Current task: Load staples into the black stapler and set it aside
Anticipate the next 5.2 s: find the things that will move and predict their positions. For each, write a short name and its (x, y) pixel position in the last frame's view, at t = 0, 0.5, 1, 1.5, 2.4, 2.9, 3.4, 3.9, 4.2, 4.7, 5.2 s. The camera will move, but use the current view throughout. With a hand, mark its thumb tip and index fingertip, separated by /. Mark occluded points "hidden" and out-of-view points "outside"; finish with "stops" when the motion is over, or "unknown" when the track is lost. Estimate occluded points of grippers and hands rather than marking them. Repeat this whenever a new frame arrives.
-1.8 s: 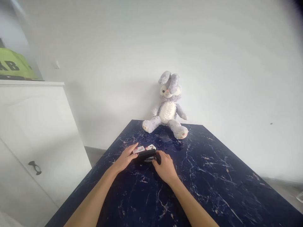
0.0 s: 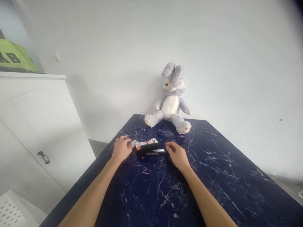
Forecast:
red and white staple box: (142, 144) (140, 142) hidden hidden (129, 153) stops
red and white staple box: hidden hidden (142, 144) (141, 139) (163, 156) (165, 156) (165, 154) (164, 155) (164, 157) (167, 153) (159, 160)
left hand: (134, 143)/(134, 143) (135, 141)/(137, 138) (136, 146)/(141, 144) (138, 140)/(141, 137) (159, 155)/(163, 151) (159, 153)/(163, 150) (159, 152)/(162, 149) (159, 152)/(161, 150) (161, 153)/(165, 150) (151, 145)/(155, 145) (146, 156)/(148, 145)
right hand: (168, 146)/(165, 145) (168, 147)/(166, 145) (168, 147)/(165, 146) (168, 145)/(166, 144) (176, 150)/(173, 147) (176, 149)/(176, 149) (177, 150)/(174, 152) (174, 151)/(172, 153) (172, 153)/(166, 149) (172, 153)/(172, 152) (163, 157)/(165, 144)

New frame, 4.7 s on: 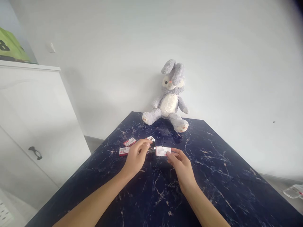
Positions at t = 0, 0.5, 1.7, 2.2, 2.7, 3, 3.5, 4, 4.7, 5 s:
black stapler: (151, 148) (146, 148) (144, 147) (143, 145) (145, 149) (166, 166) (184, 175) (177, 169) stops
red and white staple box: (130, 142) (130, 142) (133, 142) (133, 140) hidden hidden hidden (157, 166) (160, 158) (165, 158)
red and white staple box: (163, 151) (155, 158) (147, 155) (148, 155) (149, 158) (171, 182) (182, 192) (183, 192) (204, 175) (190, 181)
small white box with black picture: (151, 139) (151, 139) (151, 139) (146, 138) (158, 145) (168, 151) (197, 169) (194, 161) stops
left hand: (148, 143)/(152, 142) (142, 153)/(145, 143) (140, 156)/(140, 147) (138, 156)/(139, 144) (141, 156)/(142, 148) (161, 177)/(159, 169) (167, 181)/(173, 168) (161, 173)/(167, 162) (159, 165)/(164, 156) (179, 180)/(187, 170)
right hand: (169, 151)/(168, 150) (160, 155)/(162, 142) (153, 159)/(153, 144) (155, 137)/(149, 135) (158, 143)/(151, 142) (179, 158)/(170, 157) (201, 170)/(198, 176) (191, 200)/(189, 193) (206, 186)/(201, 173) (192, 194)/(190, 178)

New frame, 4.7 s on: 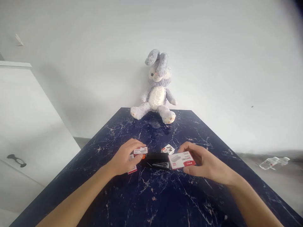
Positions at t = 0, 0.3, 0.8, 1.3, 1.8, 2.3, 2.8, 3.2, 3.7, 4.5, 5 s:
red and white staple box: (181, 160) (167, 167) (159, 162) (151, 161) (151, 160) (150, 159) (150, 158) (151, 153) (160, 160) (161, 164) (163, 195)
left hand: (142, 157)/(147, 148) (156, 168)/(166, 158) (148, 157)/(155, 156) (141, 155)/(148, 155) (141, 154)/(149, 153) (141, 152)/(149, 152) (141, 151)/(147, 151) (141, 150)/(147, 148) (152, 164)/(159, 157) (153, 166)/(158, 158) (145, 159)/(151, 154)
right hand: (182, 170)/(179, 159) (168, 179)/(167, 165) (169, 161)/(166, 156) (170, 161)/(167, 164) (162, 167)/(164, 170) (162, 164)/(162, 167) (183, 142)/(182, 145) (171, 150)/(166, 155) (171, 149)/(166, 153) (170, 157)/(164, 157) (178, 147)/(176, 145)

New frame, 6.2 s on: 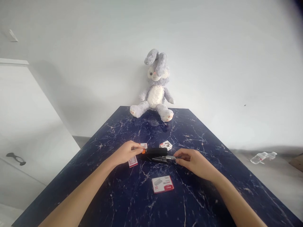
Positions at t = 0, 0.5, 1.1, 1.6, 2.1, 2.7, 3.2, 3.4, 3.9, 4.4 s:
black stapler: (155, 154) (155, 154) (155, 154) (156, 154) (155, 155) (155, 152) (160, 159) stops
red and white staple box: (133, 161) (133, 161) (133, 161) (133, 161) (133, 161) (133, 161) (133, 161) (132, 161) (132, 154) (121, 137)
red and white staple box: (162, 184) (162, 184) (162, 184) (162, 184) (162, 184) (162, 184) (162, 184) (159, 185) (152, 157) hidden
left hand: (143, 149)/(146, 149) (144, 149)/(146, 149) (144, 149)/(146, 149) (144, 148)/(146, 149) (147, 161)/(150, 148) (152, 163)/(152, 146) (141, 161)/(142, 146) (134, 174)/(142, 147) (136, 162)/(146, 141) (131, 142)/(133, 129)
right hand: (178, 158)/(176, 157) (174, 155)/(173, 152) (177, 157)/(173, 154) (173, 157)/(171, 159) (174, 163)/(173, 146) (168, 166)/(172, 141) (167, 165)/(174, 167) (157, 188)/(163, 182) (158, 168)/(153, 163) (136, 144)/(146, 143)

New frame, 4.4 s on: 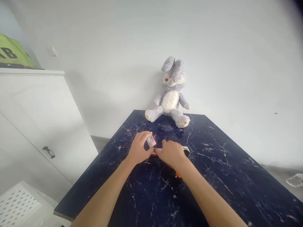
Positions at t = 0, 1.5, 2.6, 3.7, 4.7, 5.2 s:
black stapler: (182, 164) (182, 164) (182, 164) (182, 164) (182, 165) (192, 160)
red and white staple box: (158, 151) (170, 153) (166, 159) (172, 164) (173, 167) (181, 162)
red and white staple box: (151, 141) (162, 165) (164, 168) (173, 174) (174, 177) (183, 172)
red and white staple box: hidden (171, 169) hidden (173, 177) (173, 180) (182, 175)
small white box with black picture: (186, 149) hidden hidden (186, 147) (172, 153) (179, 150)
left hand: (151, 146)/(153, 133) (164, 177)/(164, 142) (167, 177)/(164, 141) (177, 184)/(173, 146) (172, 172)/(170, 147) (183, 178)/(178, 147)
right hand: (156, 148)/(164, 147) (169, 161)/(167, 149) (170, 162)/(170, 153) (185, 148)/(186, 145) (190, 150)/(187, 161) (196, 162)/(193, 166)

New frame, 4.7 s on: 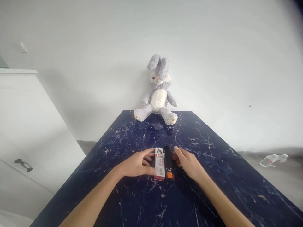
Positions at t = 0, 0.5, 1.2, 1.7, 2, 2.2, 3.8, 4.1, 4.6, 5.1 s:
black stapler: (169, 163) (180, 158) (217, 138) (220, 140) (221, 142) (221, 142) (217, 144) stops
red and white staple box: (160, 166) (168, 160) (209, 141) stops
red and white staple box: (160, 177) (169, 170) (211, 147) stops
red and white staple box: (160, 180) (169, 173) (211, 151) stops
small white box with black picture: (160, 152) (166, 148) (199, 133) stops
left hand: (157, 173)/(157, 147) (170, 177)/(165, 146) (215, 152)/(206, 135) (214, 173)/(216, 163) (216, 174)/(216, 169) (217, 185)/(219, 181) (182, 190)/(182, 182) (177, 150)/(177, 148) (204, 216)/(207, 202) (167, 140)/(166, 143)
right hand: (176, 147)/(174, 158) (181, 159)/(179, 163) (221, 141)/(214, 142) (218, 143)/(220, 138) (220, 144)/(221, 140) (218, 145)/(220, 140) unknown

